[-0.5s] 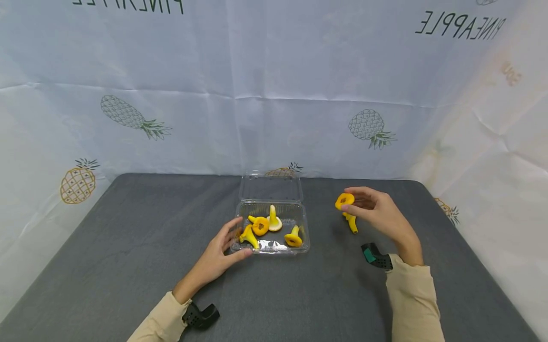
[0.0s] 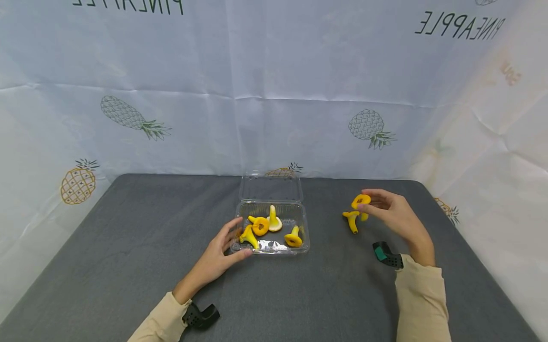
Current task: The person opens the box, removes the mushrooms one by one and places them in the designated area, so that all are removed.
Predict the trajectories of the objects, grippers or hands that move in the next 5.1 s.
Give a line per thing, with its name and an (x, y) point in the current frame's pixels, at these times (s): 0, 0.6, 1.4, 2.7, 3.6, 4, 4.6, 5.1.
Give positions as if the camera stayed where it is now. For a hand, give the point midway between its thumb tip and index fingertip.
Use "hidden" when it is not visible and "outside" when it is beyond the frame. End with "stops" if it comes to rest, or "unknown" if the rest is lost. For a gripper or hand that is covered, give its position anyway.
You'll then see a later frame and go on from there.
yellow toy mushroom: (362, 204) (372, 208) (370, 215) stops
right hand: (362, 200) (371, 201) (372, 208) (373, 216) (375, 210) (368, 205) (347, 206) (331, 211)

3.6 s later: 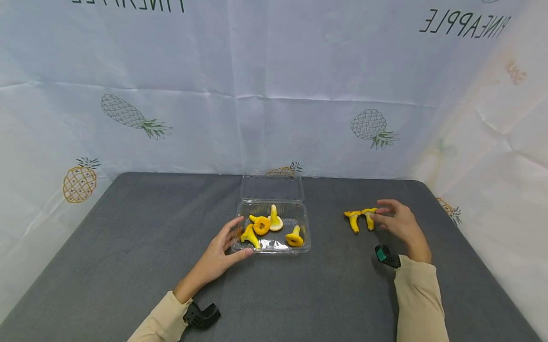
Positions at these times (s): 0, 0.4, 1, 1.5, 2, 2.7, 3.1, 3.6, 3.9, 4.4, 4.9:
yellow toy mushroom with orange cap: (295, 237) (295, 237) (295, 237) (295, 237) (295, 237) (295, 237) (295, 237) (293, 239) (290, 238) (284, 238) (281, 237)
right hand: (376, 210) (370, 206) (348, 206) (332, 212) (317, 219) (303, 229) (297, 235) (291, 238) (286, 237) (276, 239) (280, 240)

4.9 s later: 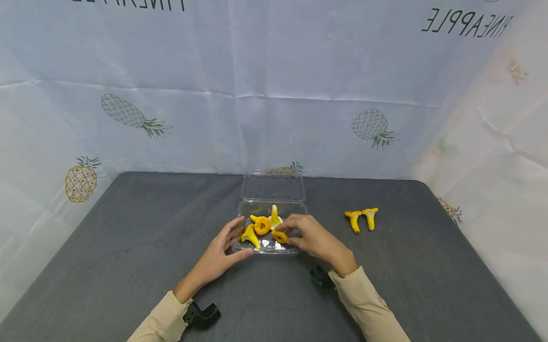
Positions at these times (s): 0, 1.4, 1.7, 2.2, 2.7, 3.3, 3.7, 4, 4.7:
yellow toy mushroom with orange cap: (282, 237) (282, 236) (282, 237) (283, 235) (280, 228) (284, 223) (291, 217) (300, 213) (322, 203)
right hand: (281, 240) (274, 241) (274, 240) (275, 238) (276, 231) (279, 226) (287, 220) (296, 215) (320, 204)

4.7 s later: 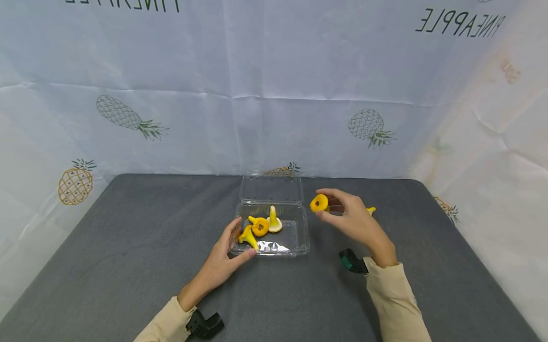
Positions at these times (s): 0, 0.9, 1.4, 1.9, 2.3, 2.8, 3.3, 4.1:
yellow toy mushroom with orange cap: (319, 203) (348, 198) (363, 196) (376, 199) (382, 202) (387, 205) (388, 212) (386, 214)
right hand: (317, 204) (349, 196) (364, 194) (376, 194) (384, 194) (390, 196) (393, 202) (392, 212)

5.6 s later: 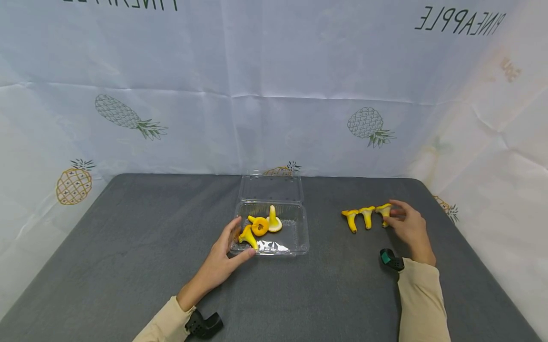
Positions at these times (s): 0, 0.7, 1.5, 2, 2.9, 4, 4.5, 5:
right hand: (390, 211) (390, 212) (393, 211) (381, 201) (347, 202) (316, 209) (300, 214) (288, 221)

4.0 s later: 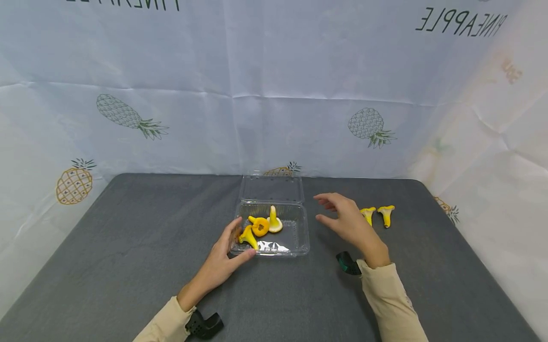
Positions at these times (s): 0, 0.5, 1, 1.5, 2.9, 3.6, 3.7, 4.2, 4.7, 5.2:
yellow toy mushroom with pale underside: (275, 221) (275, 221) (275, 221) (275, 221) (275, 224) (272, 229) (266, 228) (267, 237) (270, 242) (274, 239)
right hand: (317, 210) (301, 215) (289, 221) (280, 226) (271, 220) (275, 230) (275, 232) (269, 232) (263, 239) (263, 243)

